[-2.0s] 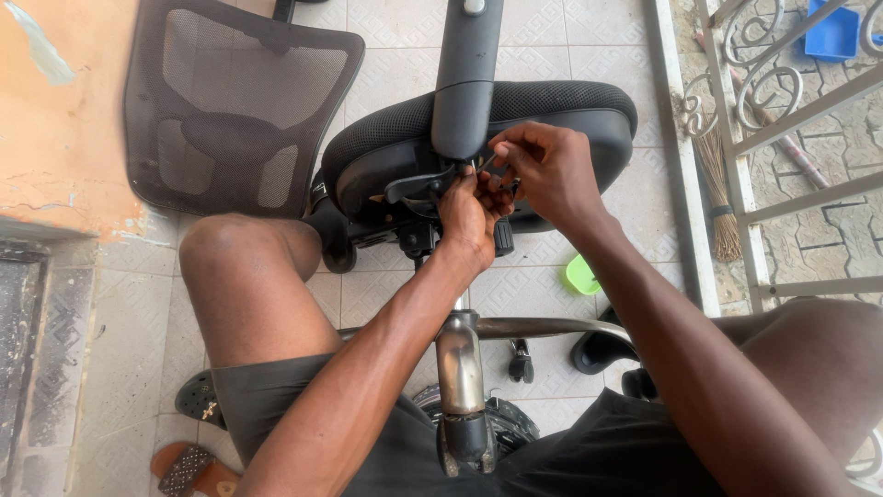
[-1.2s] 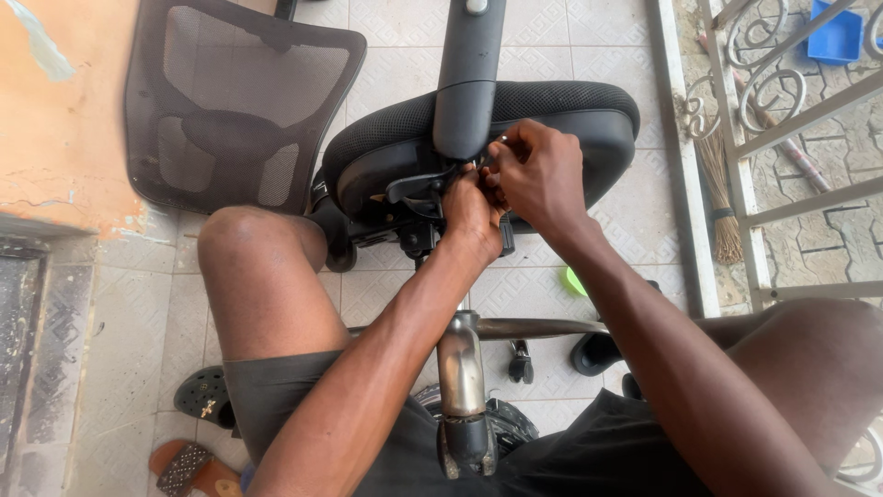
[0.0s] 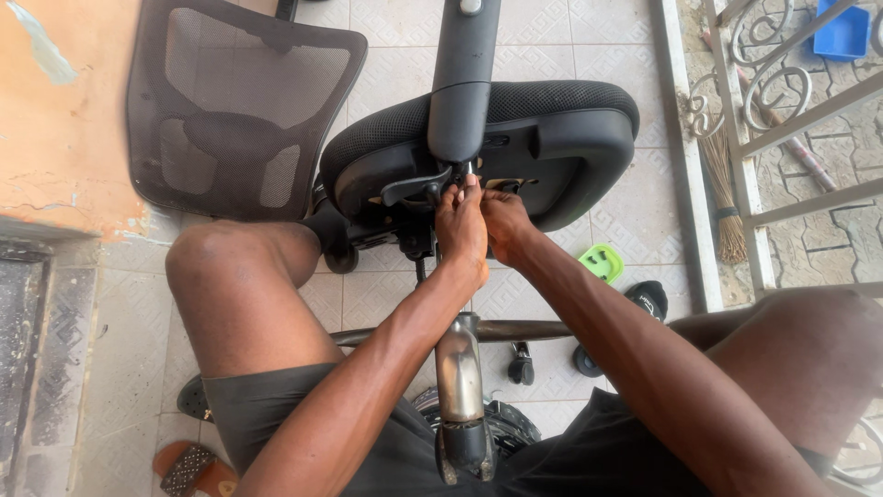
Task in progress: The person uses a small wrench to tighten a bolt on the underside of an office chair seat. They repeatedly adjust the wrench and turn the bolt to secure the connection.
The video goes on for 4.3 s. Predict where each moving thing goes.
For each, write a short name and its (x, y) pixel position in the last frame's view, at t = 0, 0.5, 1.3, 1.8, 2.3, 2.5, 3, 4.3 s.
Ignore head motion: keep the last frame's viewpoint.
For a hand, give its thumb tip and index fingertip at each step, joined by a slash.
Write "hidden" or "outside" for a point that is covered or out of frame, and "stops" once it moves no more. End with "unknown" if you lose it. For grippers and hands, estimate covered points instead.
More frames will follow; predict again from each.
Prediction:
left hand: (471, 177)/(461, 184) (471, 175)/(476, 174) (463, 190)/(481, 184) (465, 191)/(485, 201) (463, 191)/(469, 190) (457, 194)/(465, 192) (482, 190)/(499, 196) (465, 172)/(476, 178)
right hand: (467, 196)/(462, 201) (472, 200)/(455, 201) (478, 167)/(477, 174) (475, 167)/(472, 178) (477, 167)/(472, 180) (472, 165)/(462, 182) (473, 180)/(487, 172) (489, 147)/(485, 154)

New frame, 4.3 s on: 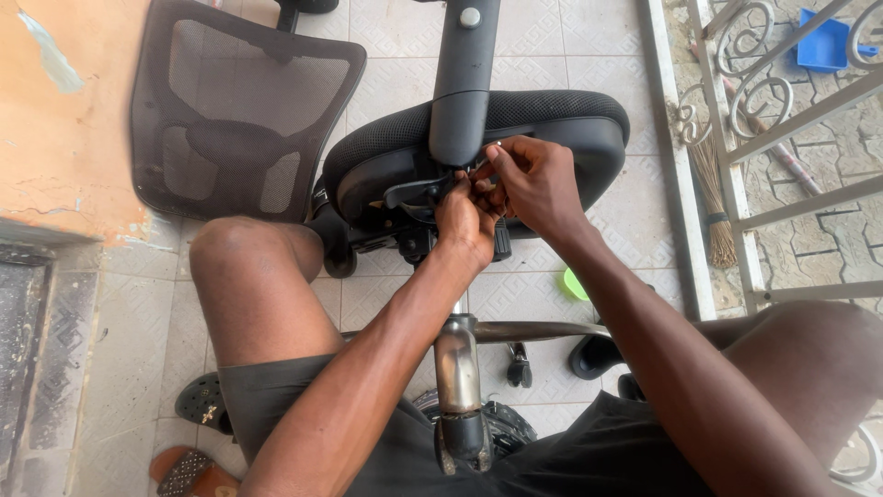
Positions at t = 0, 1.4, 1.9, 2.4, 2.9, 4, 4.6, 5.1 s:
small silver hex wrench: (481, 164) (488, 168) (489, 165) (490, 163) (492, 164) (494, 177) (473, 174) (475, 174)
left hand: (465, 171)/(476, 177) (476, 168)/(478, 176) (468, 168)/(482, 173) (473, 167)/(495, 171) (477, 168)/(487, 174) (477, 177)/(496, 169) (484, 177)/(480, 174) (484, 185)/(468, 175)
right hand: (490, 145)/(485, 152) (499, 153)/(500, 158) (494, 152)/(492, 157) (500, 149)/(496, 154) (506, 150)/(508, 156) (528, 178)/(515, 167) (478, 192)/(470, 206) (458, 198)/(458, 200)

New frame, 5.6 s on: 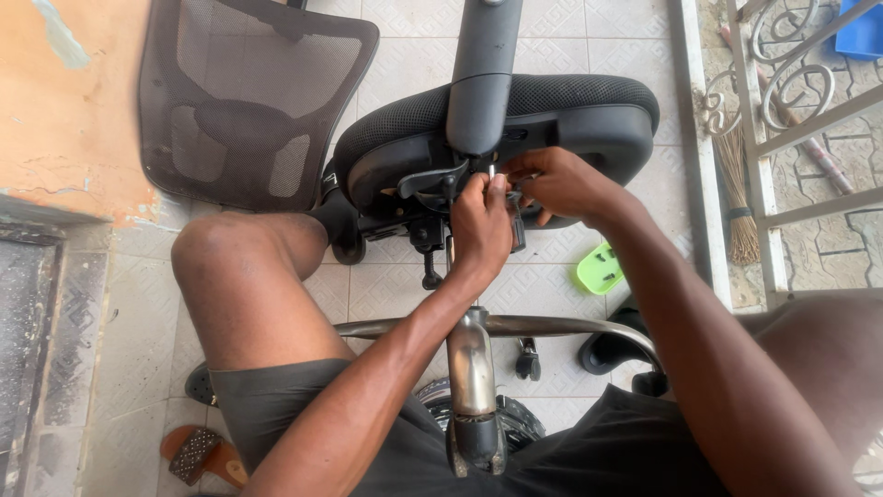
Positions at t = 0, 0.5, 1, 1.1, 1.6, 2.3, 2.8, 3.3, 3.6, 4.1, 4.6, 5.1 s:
small silver hex wrench: (493, 171) (501, 167) (497, 164) (497, 163) (502, 159) (507, 155) (504, 159) (502, 159) (498, 158) (501, 157) (499, 159) (505, 154)
left hand: (502, 174)/(512, 192) (486, 159)/(516, 175) (477, 167)/(497, 179) (476, 165)/(496, 180) (478, 159)/(497, 178) stops
right hand: (519, 182)/(501, 170) (515, 160)/(511, 156) (509, 151)/(506, 146) (513, 148)/(509, 143) (515, 145)/(512, 137) (523, 137)/(521, 132) (518, 143)/(519, 137) (512, 149)/(513, 141) (509, 147)/(511, 137) (516, 145)/(517, 138) (510, 148)/(509, 136) (519, 136)/(522, 132)

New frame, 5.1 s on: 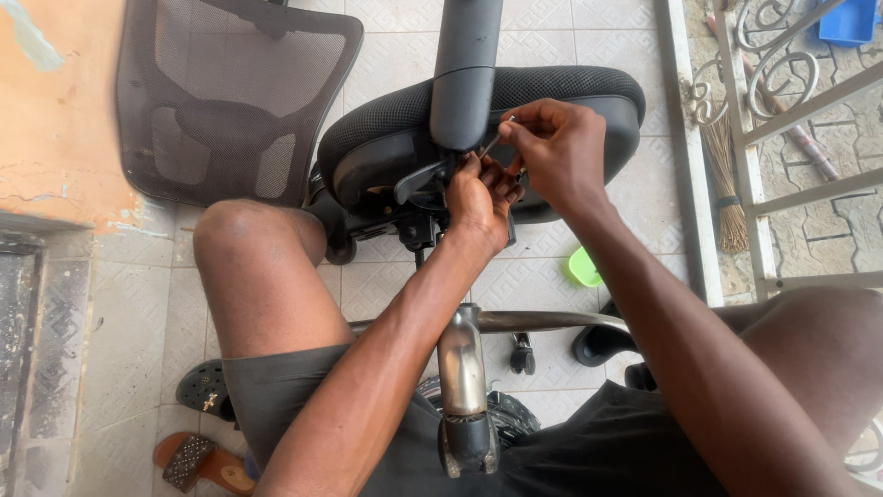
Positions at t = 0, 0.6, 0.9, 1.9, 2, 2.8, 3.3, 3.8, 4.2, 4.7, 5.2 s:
small silver hex wrench: (491, 144) (498, 145) (491, 151) (493, 152) (490, 153) (478, 165) (474, 158) (473, 162) (493, 168) (482, 160) (484, 156)
left hand: (469, 151)/(485, 166) (477, 150)/(492, 160) (467, 152)/(481, 164) (467, 145)/(482, 162) (466, 144)/(482, 161) (485, 158)/(492, 157) (473, 162)/(485, 163) (473, 164)/(492, 174) (471, 158)/(498, 164) stops
right hand: (504, 125)/(507, 120) (516, 129)/(519, 126) (507, 137)/(508, 138) (516, 141)/(515, 140) (515, 140)/(513, 139) (504, 177)/(502, 174) (463, 198)/(462, 202) (468, 193)/(468, 203) (510, 171)/(518, 187) (497, 147)/(492, 140) (499, 143)/(494, 139)

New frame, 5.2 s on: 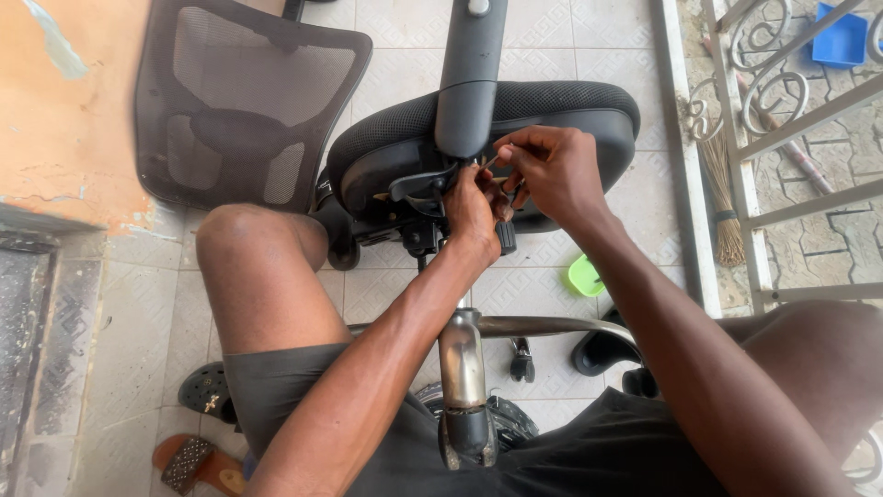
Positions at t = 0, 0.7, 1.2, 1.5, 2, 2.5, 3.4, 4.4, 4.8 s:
right hand: (505, 149)/(500, 146) (501, 142)/(497, 136) (519, 145)/(513, 150) (522, 163)/(518, 179) (497, 191)/(486, 199) (473, 193)/(476, 205) (496, 151)/(492, 151) (517, 144)/(512, 143) (518, 191)/(508, 187)

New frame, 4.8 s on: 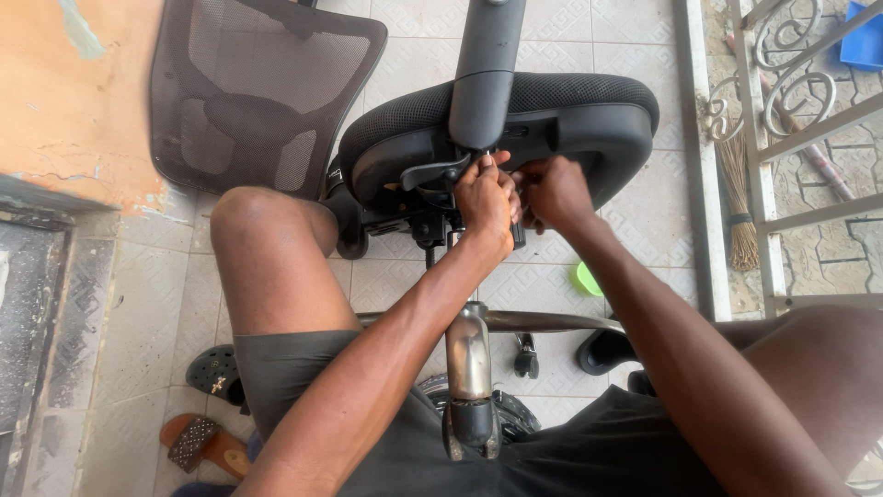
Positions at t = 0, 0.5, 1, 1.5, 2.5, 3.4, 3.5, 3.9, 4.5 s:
right hand: (529, 185)/(518, 181) (482, 185)/(476, 193) (530, 175)/(526, 182) (513, 147)/(511, 137) (536, 146)/(532, 155) (498, 174)/(505, 194) (486, 178)/(486, 194) (516, 175)/(512, 182) (509, 142)/(508, 145)

